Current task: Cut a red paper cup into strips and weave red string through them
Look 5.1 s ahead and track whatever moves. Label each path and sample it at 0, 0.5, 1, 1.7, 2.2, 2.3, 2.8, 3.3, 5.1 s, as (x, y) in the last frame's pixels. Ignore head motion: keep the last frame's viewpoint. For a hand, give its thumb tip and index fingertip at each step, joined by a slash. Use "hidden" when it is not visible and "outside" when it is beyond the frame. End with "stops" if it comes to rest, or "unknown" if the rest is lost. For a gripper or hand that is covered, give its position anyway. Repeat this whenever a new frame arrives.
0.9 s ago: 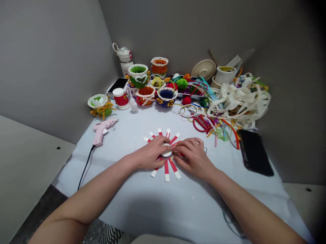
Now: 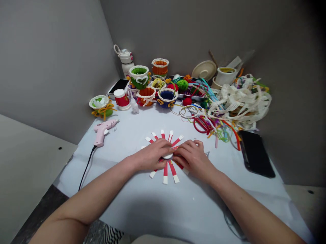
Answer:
thin grey string: (208, 155) (209, 157) (210, 156) (227, 219) (178, 165) (177, 168) (174, 173) (227, 220) (200, 139)
left hand: (168, 160)/(177, 155) (168, 159)/(176, 154) (167, 159)/(177, 153) (165, 154)/(175, 151) (167, 157)/(173, 154) (168, 158)/(173, 153) (168, 158)/(172, 152) (169, 159)/(174, 155) (164, 155)/(169, 152)
right hand: (174, 155)/(176, 155) (172, 156)/(173, 157) (175, 157)/(175, 156) (178, 162)/(179, 161) (185, 169)/(182, 173) (185, 173)/(185, 179) (188, 182)/(187, 190) (179, 152)/(184, 157) (277, 87)/(285, 93)

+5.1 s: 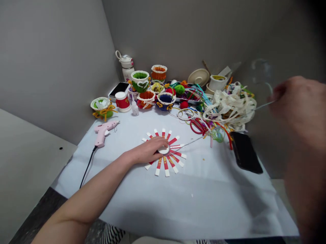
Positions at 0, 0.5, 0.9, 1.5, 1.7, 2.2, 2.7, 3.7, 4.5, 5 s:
thin grey string: (196, 140) (198, 142) (196, 142) (200, 156) (199, 161) (199, 142) (200, 138) (202, 138) (195, 140) (196, 141)
left hand: (164, 154)/(169, 151) (162, 151)/(170, 152) (165, 154)/(173, 148) (163, 152)/(172, 149) (163, 153)/(172, 149) (164, 153)/(172, 148) (163, 152)/(172, 150) (164, 155)/(172, 147) (163, 154)/(170, 150) (171, 162)/(173, 149)
right hand: (260, 93)/(266, 98) (173, 155)/(172, 156) (171, 155)/(171, 158) (175, 171)/(174, 176) (173, 179)/(172, 184) (181, 157)/(183, 162) (178, 147)/(180, 151) (173, 154)/(171, 152) (170, 152)/(171, 156) (171, 153)/(172, 156)

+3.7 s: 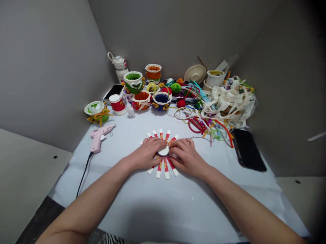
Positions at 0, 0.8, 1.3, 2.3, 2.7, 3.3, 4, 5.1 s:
thin grey string: (200, 138) (193, 141) (194, 142) (193, 143) (202, 162) (214, 149) (205, 153) (206, 150)
left hand: (162, 157)/(169, 149) (161, 157)/(168, 153) (169, 165)/(171, 150) (161, 155)/(170, 151) stops
right hand: (171, 156)/(169, 154) (168, 154)/(169, 158) (169, 155)/(171, 159) (176, 165)/(176, 169) (182, 183)/(180, 190) (177, 147)/(181, 152) (167, 156)/(169, 157) (176, 160)/(174, 164)

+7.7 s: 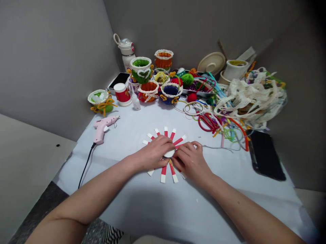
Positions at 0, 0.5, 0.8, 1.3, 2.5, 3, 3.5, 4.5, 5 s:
thin grey string: (212, 147) (211, 147) (212, 147) (214, 152) (220, 151) (217, 145) (216, 154) (216, 153) (216, 157)
left hand: (168, 157)/(176, 152) (167, 157)/(177, 152) (171, 160)/(175, 150) (162, 152)/(174, 151) (170, 162)/(175, 153) (169, 161)/(177, 154) (169, 158)/(176, 153) (168, 159)/(176, 156) (172, 161)/(174, 156)
right hand: (173, 154)/(176, 159) (173, 155)/(176, 159) (174, 155)/(176, 159) (180, 161)/(178, 164) (188, 158)/(194, 165) (182, 152)/(181, 147) (175, 154)/(176, 157) (179, 160)/(177, 163) (185, 179)/(190, 188)

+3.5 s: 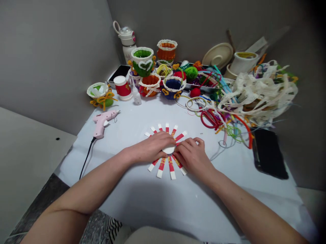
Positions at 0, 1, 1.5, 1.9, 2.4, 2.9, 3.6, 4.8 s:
thin grey string: (218, 151) (218, 150) (219, 154) (219, 142) (219, 138) (216, 144) (218, 144) (214, 149)
left hand: (170, 154)/(177, 149) (169, 155)/(177, 152) (173, 157)/(175, 152) (174, 158)/(175, 153) (172, 157)/(178, 155) (178, 162)/(173, 145) (179, 160)/(174, 145) (172, 157)/(177, 146)
right hand: (175, 150)/(177, 154) (180, 157)/(177, 159) (185, 175)/(190, 185) (196, 154)/(196, 160) (187, 144)/(185, 142) (177, 154)/(178, 156) (181, 154)/(182, 155) (196, 162)/(197, 170)

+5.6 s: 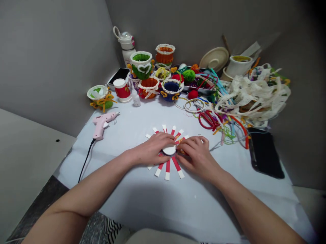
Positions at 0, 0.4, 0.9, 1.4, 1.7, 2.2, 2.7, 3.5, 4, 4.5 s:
thin grey string: (215, 146) (216, 152) (215, 151) (217, 145) (218, 154) (225, 150) (225, 150) (217, 148) (216, 147) (212, 153)
left hand: (170, 157)/(177, 148) (171, 155)/(177, 150) (165, 148)/(173, 149) (167, 151)/(174, 147) (164, 150)/(172, 146) (165, 151)/(174, 150) (169, 157)/(176, 154) (167, 151)/(174, 145) (171, 154)/(174, 142) (171, 154)/(174, 146)
right hand: (179, 153)/(178, 151) (176, 151)/(179, 154) (181, 154)/(178, 156) (182, 158)/(180, 161) (182, 172)/(186, 179) (188, 149)/(188, 155) (187, 144)/(184, 143) (177, 151)/(176, 153) (178, 149)/(178, 152) (179, 163)/(178, 167)

